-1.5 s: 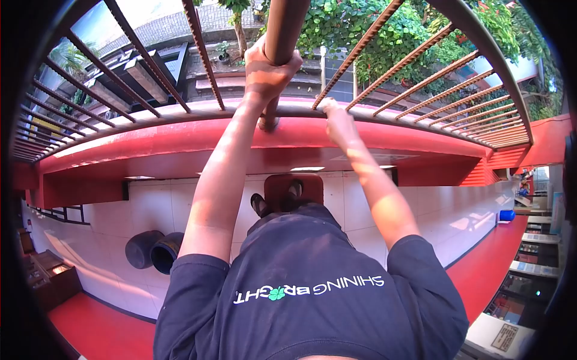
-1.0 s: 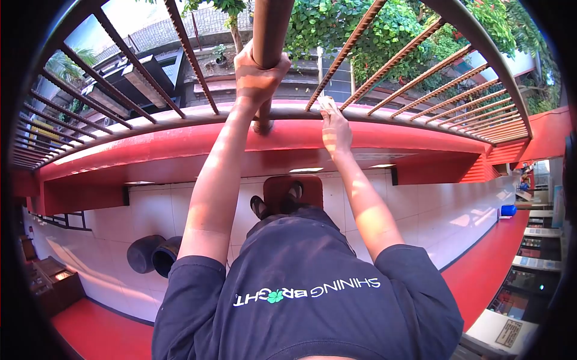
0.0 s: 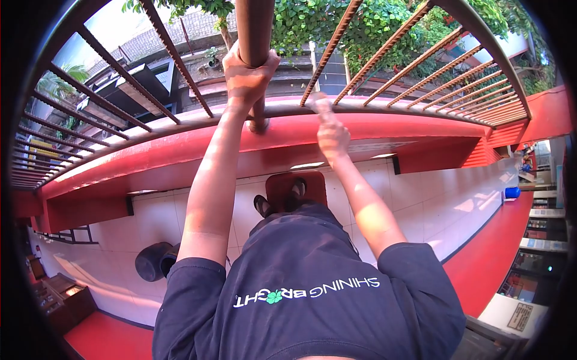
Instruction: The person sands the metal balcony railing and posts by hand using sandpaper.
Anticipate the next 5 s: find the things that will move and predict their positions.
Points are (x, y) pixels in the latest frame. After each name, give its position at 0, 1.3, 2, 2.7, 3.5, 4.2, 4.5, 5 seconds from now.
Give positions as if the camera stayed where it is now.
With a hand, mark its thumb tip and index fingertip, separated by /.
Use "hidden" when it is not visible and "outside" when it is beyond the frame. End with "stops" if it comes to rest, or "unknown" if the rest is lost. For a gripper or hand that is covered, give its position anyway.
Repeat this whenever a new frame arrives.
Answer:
right hand: (320, 118)/(320, 99) (314, 103)/(313, 102) (305, 113)/(307, 103) (314, 113)/(314, 106) (310, 117)/(309, 105) (311, 116)/(307, 101) (319, 104)/(316, 95) (312, 111)/(308, 101)

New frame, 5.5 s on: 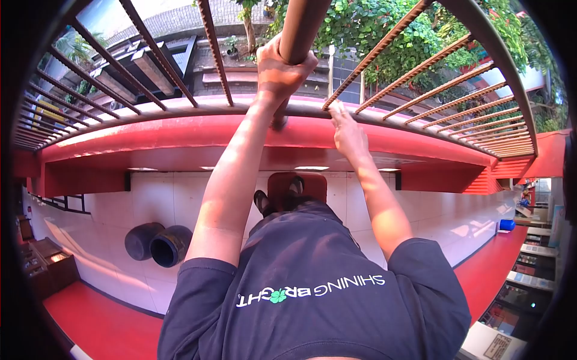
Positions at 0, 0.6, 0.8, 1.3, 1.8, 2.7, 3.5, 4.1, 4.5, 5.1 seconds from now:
folded brown sandpaper: (336, 106) (338, 110) (343, 109) (344, 107) (347, 108) (370, 105) (367, 108) (376, 105) stops
left hand: (310, 55)/(300, 49) (312, 55)/(299, 52) (310, 56)/(298, 51) (310, 56)/(298, 53) (308, 57)/(294, 53) (303, 55)/(292, 40) (300, 55)/(289, 40) (301, 56)/(289, 40) (300, 56)/(288, 40) (304, 55)/(294, 41)
right hand: (335, 120)/(331, 108) (335, 126)/(334, 114) (339, 126)/(337, 112) (342, 125)/(339, 106) (343, 117)/(343, 108) (371, 113)/(375, 105) (370, 122)/(368, 108) (376, 121)/(378, 105) (371, 121)/(371, 110) (376, 116)/(369, 107)

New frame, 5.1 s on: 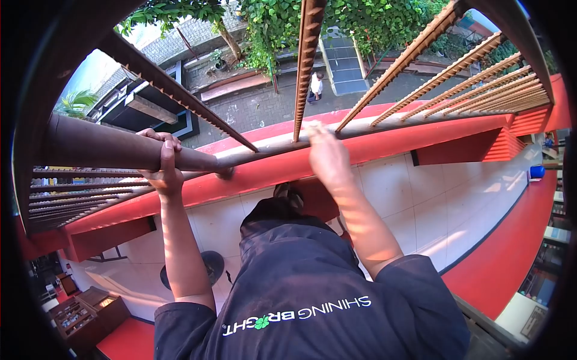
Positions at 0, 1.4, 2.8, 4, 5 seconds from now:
folded brown sandpaper: (312, 127) (280, 133) (301, 125) (272, 131) (269, 144)
left hand: (169, 143)/(154, 133) (171, 143)/(158, 134) (170, 142)/(165, 136) (172, 142)/(169, 140) (169, 147)/(158, 135)
right hand: (319, 138)/(310, 126) (303, 137)/(276, 135) (318, 130)/(307, 121) (268, 143)/(278, 131) (263, 153)/(268, 136)

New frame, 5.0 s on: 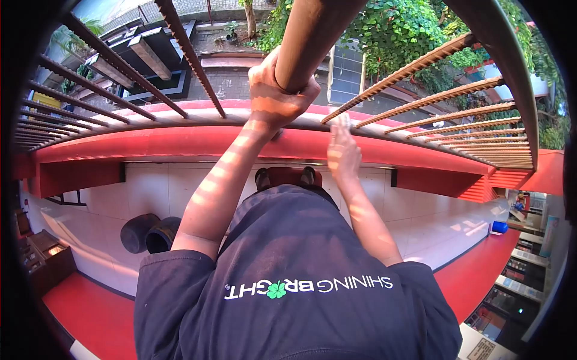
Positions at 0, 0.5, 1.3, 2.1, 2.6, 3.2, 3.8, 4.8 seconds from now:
folded brown sandpaper: (342, 121) (331, 132) (305, 115) (310, 114) (315, 112) (309, 112) (299, 110) outside
left hand: (309, 79)/(303, 63) (309, 79)/(302, 65) (321, 82)/(303, 77) (319, 80)/(300, 74) (316, 80)/(299, 75) (314, 79)/(302, 75) (310, 81)/(302, 77) (323, 67)/(308, 57)
right hand: (336, 127)/(341, 115) (328, 151)/(330, 134) (301, 127)/(306, 116) (302, 128)/(305, 112) (299, 129)/(304, 125) (301, 129)/(304, 113) (290, 126)/(288, 118) (474, 55)/outside

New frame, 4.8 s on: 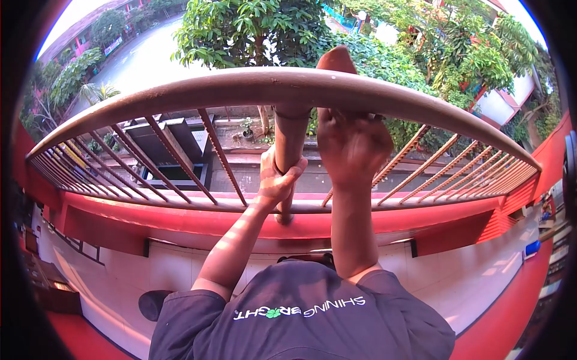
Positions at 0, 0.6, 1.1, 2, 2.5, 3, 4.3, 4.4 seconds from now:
folded brown sandpaper: (337, 76) (346, 79) (342, 111) (346, 109) (343, 120) (347, 122) (379, 164) (368, 169)
left hand: (304, 164)/(295, 158) (303, 163)/(295, 161) (303, 162)/(296, 157) (304, 163)/(294, 157) (304, 163)/(295, 157) (305, 164)/(294, 158) (307, 165)/(293, 152) (300, 174)/(271, 161)
right hand: (369, 130)/(363, 85) (363, 139)/(369, 88) (372, 144)/(348, 90) (396, 135)/(344, 73) (376, 131)/(357, 99) (376, 122)/(365, 92) (397, 178)/(383, 147) (395, 180)/(375, 153)

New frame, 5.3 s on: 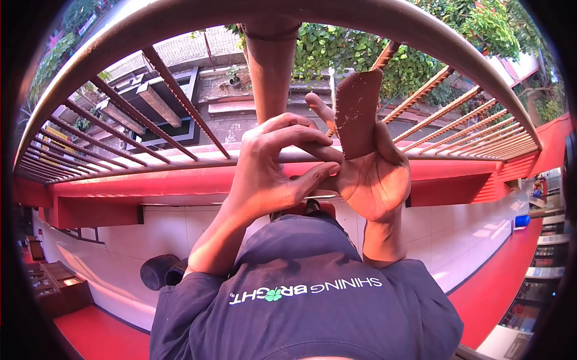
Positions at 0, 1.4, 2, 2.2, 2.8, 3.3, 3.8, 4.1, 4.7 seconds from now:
folded brown sandpaper: (356, 114) (424, 81) (436, 74) (431, 67) (448, 73) (452, 75) (453, 74) (446, 69) (432, 65)
left hand: (329, 169)/(325, 141) (270, 95)/(241, 77) (294, 85)/(250, 63) (295, 88)/(253, 65) (283, 87)/(253, 64) (287, 91)/(254, 67) (285, 93)/(256, 70) (286, 89)/(260, 69) (289, 88)/(260, 68)
right hand: (383, 121)/(334, 97) (435, 106)/(424, 77) (448, 86)/(425, 66) (438, 73)/(415, 61) (448, 79)/(441, 77) (450, 73)/(447, 83) (456, 78)/(454, 96) (455, 81)/(447, 88) (429, 70)/(421, 87)

